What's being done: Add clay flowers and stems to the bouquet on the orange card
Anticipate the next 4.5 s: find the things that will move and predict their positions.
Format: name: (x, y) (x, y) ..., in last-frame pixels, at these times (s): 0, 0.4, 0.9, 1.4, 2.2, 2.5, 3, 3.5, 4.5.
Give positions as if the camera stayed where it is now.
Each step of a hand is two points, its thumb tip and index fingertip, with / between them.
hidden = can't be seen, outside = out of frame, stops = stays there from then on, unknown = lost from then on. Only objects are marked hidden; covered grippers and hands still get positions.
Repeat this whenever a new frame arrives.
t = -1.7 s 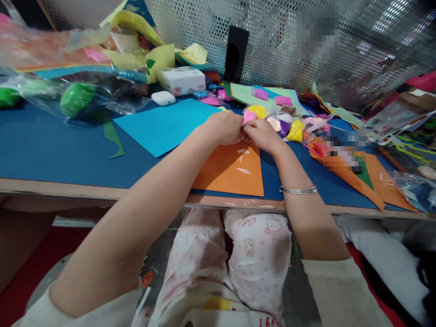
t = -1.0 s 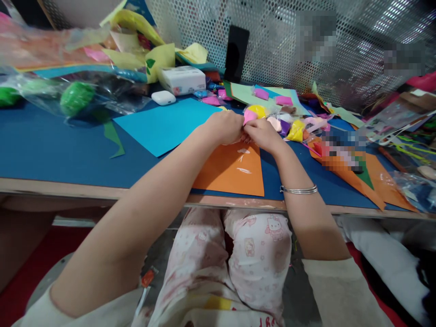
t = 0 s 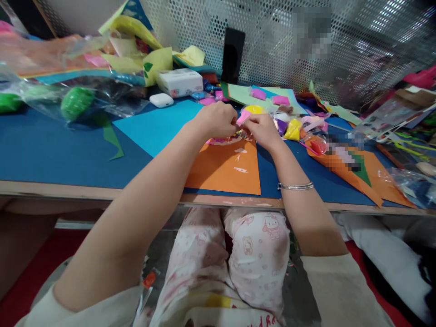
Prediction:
left hand: (234, 127)/(230, 128) (238, 136)/(227, 134) (236, 137)/(227, 133) (232, 131)/(227, 131) (235, 127)/(230, 130) (233, 135)/(230, 140) (232, 129)/(229, 132) (233, 130)/(231, 130) (233, 134)/(231, 130)
right hand: (245, 123)/(243, 132) (245, 123)/(241, 130) (246, 124)/(245, 132) (240, 136)/(240, 133) (241, 134)/(243, 131) (246, 132)/(243, 132) (244, 130)/(242, 135) (243, 134)/(245, 140) (244, 137)/(244, 141)

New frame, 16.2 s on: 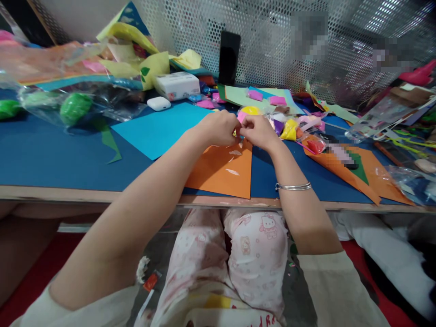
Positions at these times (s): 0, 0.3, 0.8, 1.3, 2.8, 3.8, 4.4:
left hand: (237, 139)/(234, 135) (235, 135)/(233, 134) (231, 133)/(231, 132) (233, 136)/(232, 134) stops
right hand: (242, 132)/(242, 133) (242, 131)/(241, 133) (234, 144)/(242, 148) (238, 143)/(238, 146) stops

